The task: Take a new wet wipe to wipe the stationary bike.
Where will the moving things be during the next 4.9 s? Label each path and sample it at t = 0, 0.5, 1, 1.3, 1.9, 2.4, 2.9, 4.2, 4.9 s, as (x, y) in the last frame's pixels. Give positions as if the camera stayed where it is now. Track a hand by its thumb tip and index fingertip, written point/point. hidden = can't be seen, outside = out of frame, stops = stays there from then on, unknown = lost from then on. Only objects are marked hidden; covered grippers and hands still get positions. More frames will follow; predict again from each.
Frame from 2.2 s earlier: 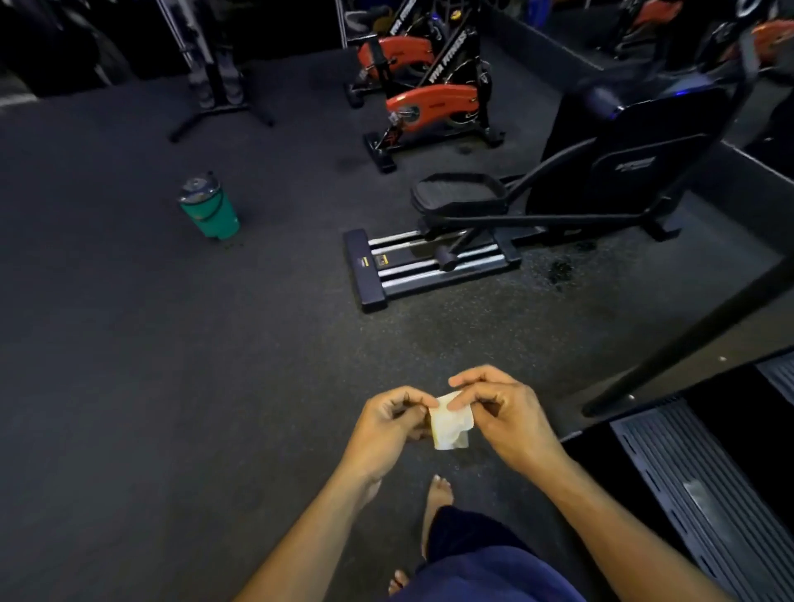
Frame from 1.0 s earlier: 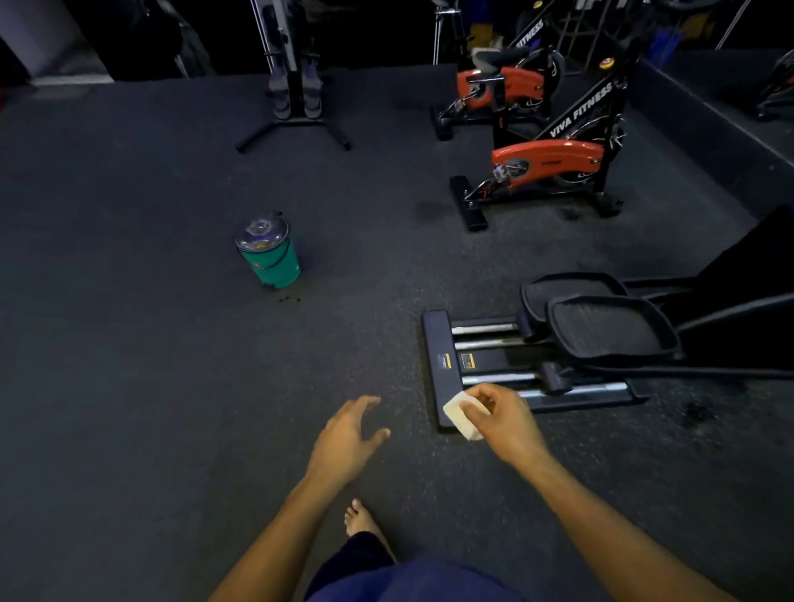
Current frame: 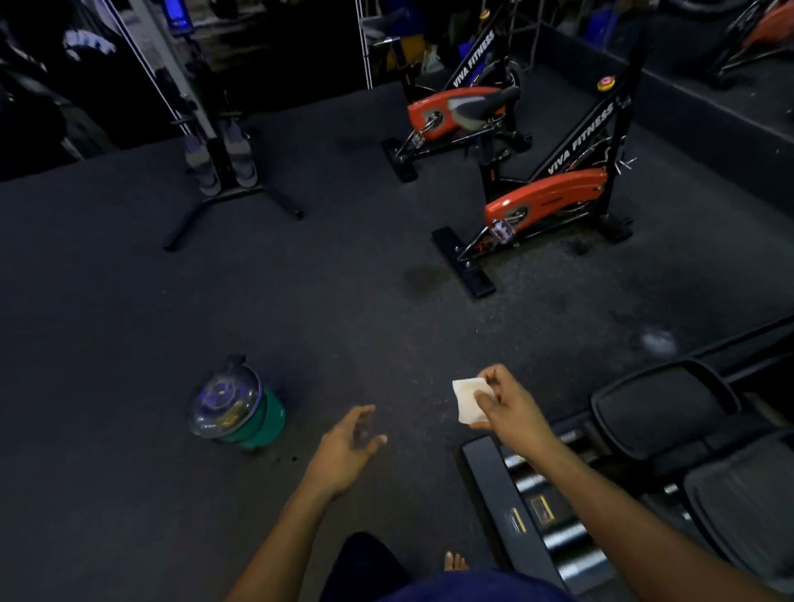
white wet wipe: (471, 400) (412, 250) (441, 164) (445, 130) (458, 91) (478, 94) (467, 104) (463, 100) (517, 85)
left hand: (383, 439)/(374, 411) (344, 278)/(347, 263) (389, 173)/(397, 163) (403, 131)/(410, 124) (440, 89)/(452, 86) (465, 82)/(476, 87) (465, 90)/(481, 88) stops
right hand: (477, 397)/(475, 388) (418, 248)/(407, 240) (448, 157)/(440, 159) (453, 124)/(446, 123) (463, 92)/(462, 84) (481, 96)/(479, 90) (459, 108)/(468, 105) (447, 109)/(467, 98) (507, 89)/(523, 88)

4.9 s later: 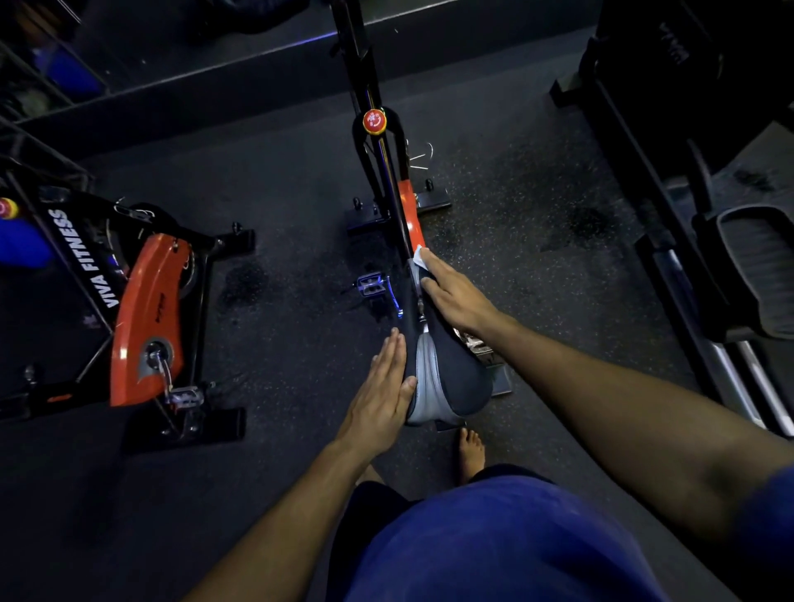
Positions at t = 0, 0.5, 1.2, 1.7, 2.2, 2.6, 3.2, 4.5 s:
white wet wipe: (421, 262) (487, 374) (472, 415) (433, 412) (412, 317) (416, 405) (384, 348) (375, 395)
left hand: (411, 376)/(399, 336) (412, 377)/(399, 335) (395, 388)/(409, 340) (401, 311)/(434, 286) (393, 283)/(429, 284) (386, 275)/(425, 285) (401, 264)/(422, 286) (431, 365)/(454, 397)
right hand: (428, 284)/(428, 254) (489, 394)/(484, 365) (467, 417)/(476, 407) (428, 403)/(429, 398) (402, 315)/(416, 313) (402, 404)/(417, 405) (384, 339)/(394, 340) (376, 394)/(371, 397)

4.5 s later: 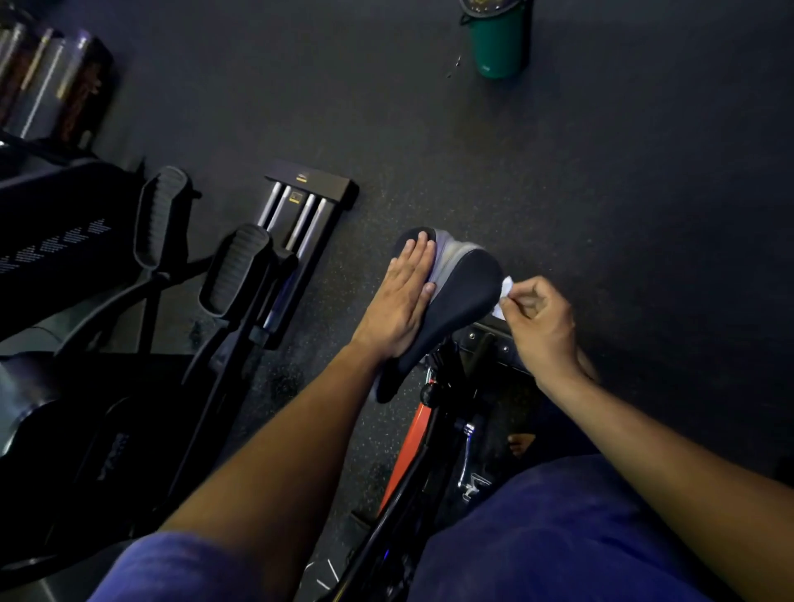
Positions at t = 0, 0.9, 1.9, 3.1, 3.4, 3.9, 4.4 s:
white wet wipe: (504, 298) (404, 363) (435, 344) (348, 597) outside outside outside
left hand: (427, 282)/(427, 244) (421, 282)/(425, 247) (404, 291)/(405, 259) outside outside outside outside
right hand: (503, 300)/(508, 297) (412, 361)/(408, 353) (448, 343)/(436, 346) (333, 582)/outside outside outside outside

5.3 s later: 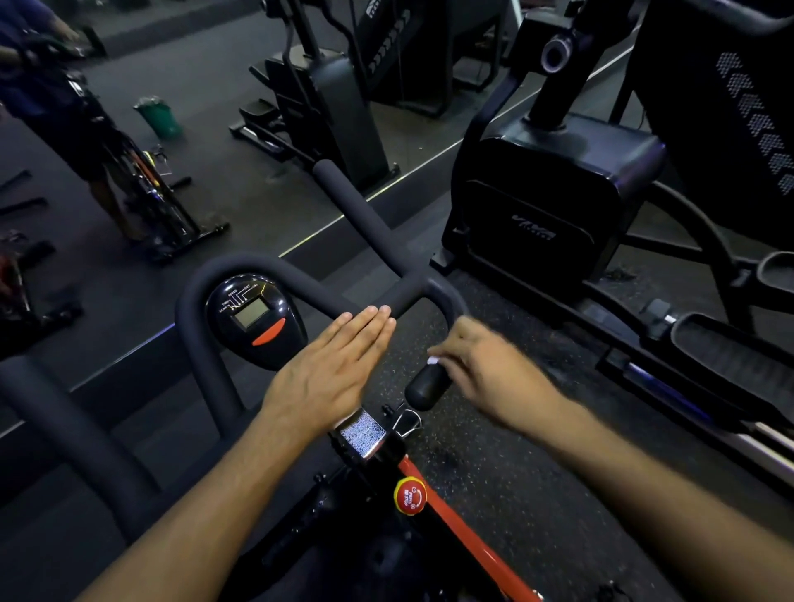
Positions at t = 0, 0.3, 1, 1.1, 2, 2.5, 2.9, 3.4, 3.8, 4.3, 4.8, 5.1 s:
white wet wipe: (433, 360) (444, 349) (423, 271) (403, 277) (366, 311) (390, 297) (409, 286) (431, 273) (404, 256) (316, 176) (403, 265) (364, 230)
left hand: (356, 366)/(385, 316) (353, 363)/(382, 315) (296, 380)/(291, 326) (296, 379)/(290, 325) (284, 377)/(280, 323) (268, 397)/(259, 343) (268, 397)/(260, 343) (309, 363)/(302, 310) (325, 352)/(306, 299) (309, 340)/(269, 282) stops
right hand: (429, 369)/(419, 358) (446, 353)/(436, 344) (420, 279)/(421, 276) (409, 282)/(414, 286) (372, 311)/(370, 310) (317, 356)/(319, 354) (329, 349)/(323, 347) (438, 292)/(425, 281) (412, 269)/(410, 268) (345, 187)/(326, 181) (421, 277)/(403, 275) (381, 238)/(367, 229)

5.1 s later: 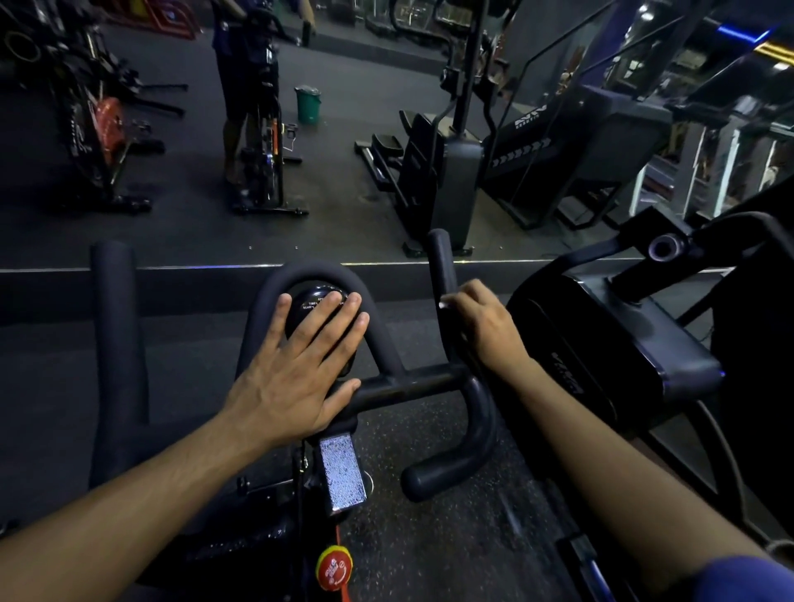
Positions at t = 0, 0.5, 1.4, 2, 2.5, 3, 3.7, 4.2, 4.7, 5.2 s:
white wet wipe: (443, 303) (452, 252) (391, 376) (354, 281) (377, 346) (391, 338) (325, 256) hidden hidden hidden
left hand: (352, 372)/(354, 307) (350, 371)/(354, 308) (298, 388)/(285, 319) (296, 389)/(285, 327) (300, 393)/(286, 327) (229, 395)/(219, 331) (153, 341)/(167, 291) (131, 335)/(117, 274) stops
right hand: (453, 318)/(446, 305) (452, 264)/(448, 263) (402, 394)/(386, 384) (359, 303)/(348, 289) (384, 350)/(375, 339) (392, 342)/(392, 342) (322, 258)/(332, 273) (230, 405)/(227, 404) (250, 303)/(249, 297) (304, 260)/(312, 263)

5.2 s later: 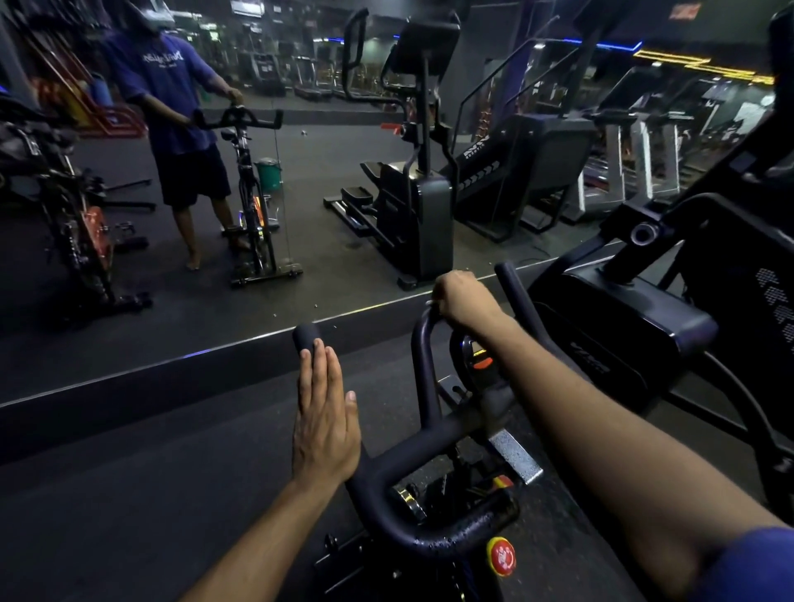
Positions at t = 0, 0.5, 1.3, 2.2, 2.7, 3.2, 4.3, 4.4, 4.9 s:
white wet wipe: hidden hidden (463, 402) (373, 457) (369, 461) (366, 464) (406, 524) (401, 523) (490, 502)
left hand: (346, 391)/(325, 349) (352, 391)/(327, 349) (352, 424)/(334, 376) (349, 416)/(333, 366) (349, 416)/(333, 367) (348, 418)/(333, 368) (346, 418)/(330, 371) stops
right hand: (438, 305)/(445, 306) (430, 419)/(419, 412) (472, 424)/(466, 413) (371, 479)/(369, 477) (378, 471)/(378, 477) (371, 484)/(367, 479) (398, 550)/(401, 526) (396, 543)/(399, 526) (470, 516)/(472, 500)

